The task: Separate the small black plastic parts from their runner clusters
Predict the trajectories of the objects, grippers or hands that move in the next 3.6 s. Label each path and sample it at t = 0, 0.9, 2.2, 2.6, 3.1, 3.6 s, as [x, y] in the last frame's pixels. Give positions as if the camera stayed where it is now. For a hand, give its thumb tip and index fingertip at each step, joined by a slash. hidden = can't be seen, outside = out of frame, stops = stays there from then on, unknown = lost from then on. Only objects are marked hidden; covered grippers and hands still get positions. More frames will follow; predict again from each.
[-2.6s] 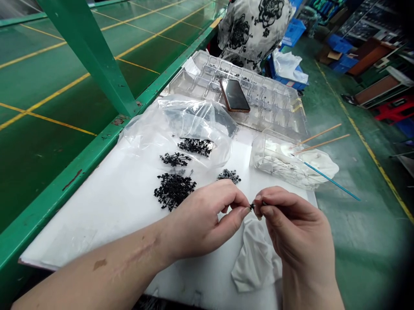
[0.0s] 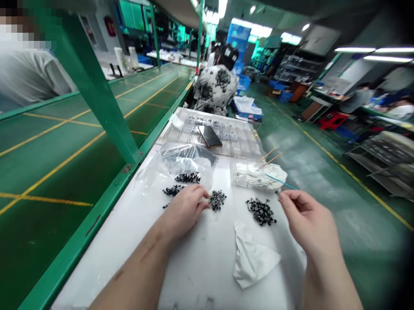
pile of black plastic parts: [261, 211] [261, 211] [262, 212] [268, 210] [289, 209] hidden
left hand: [207, 202]/[209, 202] [185, 211]/[199, 206] [266, 233]/[260, 197] [279, 216]/[275, 204] [307, 208]/[298, 203] [340, 211]/[335, 202]
right hand: [278, 196]/[277, 198] [283, 232]/[282, 228] [321, 206]/[297, 200] [315, 205]/[294, 197] [315, 207]/[297, 198] [320, 210]/[309, 205]

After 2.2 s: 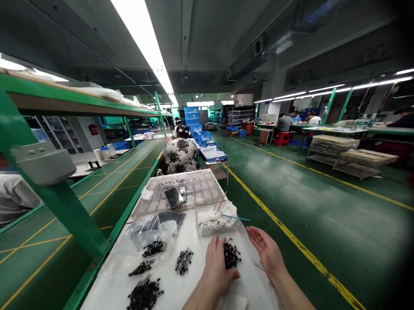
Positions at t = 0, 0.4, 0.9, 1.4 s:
pile of black plastic parts: [230, 255] [236, 250] [248, 240] hidden
left hand: [235, 278]/[224, 239] [244, 252]/[239, 240] [257, 233]/[253, 231] [269, 227]/[267, 220]
right hand: [259, 228]/[250, 229] [255, 229]/[246, 227] [261, 230]/[250, 226] [267, 231]/[260, 229]

